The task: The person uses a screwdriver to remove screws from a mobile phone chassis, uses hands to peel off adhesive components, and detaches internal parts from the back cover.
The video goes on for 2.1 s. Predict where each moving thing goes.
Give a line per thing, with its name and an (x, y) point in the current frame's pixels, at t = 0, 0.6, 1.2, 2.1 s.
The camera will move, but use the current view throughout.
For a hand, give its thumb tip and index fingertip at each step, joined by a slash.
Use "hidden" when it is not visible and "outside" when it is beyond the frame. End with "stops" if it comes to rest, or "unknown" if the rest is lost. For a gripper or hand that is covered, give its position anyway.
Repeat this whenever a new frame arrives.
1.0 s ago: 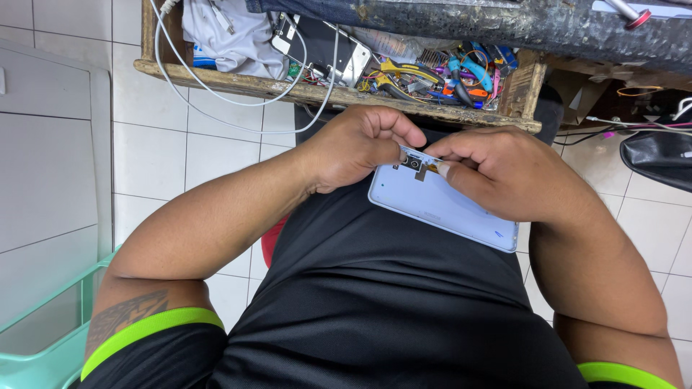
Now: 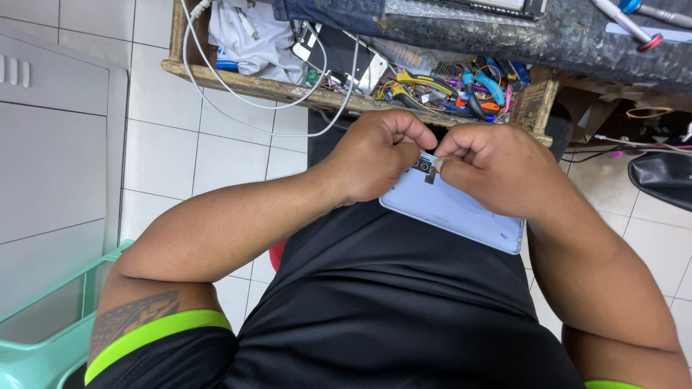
light blue phone back cover: (452, 205) (450, 203) (451, 205) (518, 82)
left hand: (419, 151)/(428, 149) (417, 154)/(426, 150) (419, 156)/(426, 151) (457, 42)/(483, 32)
right hand: (443, 169)/(440, 162) (443, 168)/(440, 162) (440, 163)/(444, 161) (590, 86)/(567, 78)

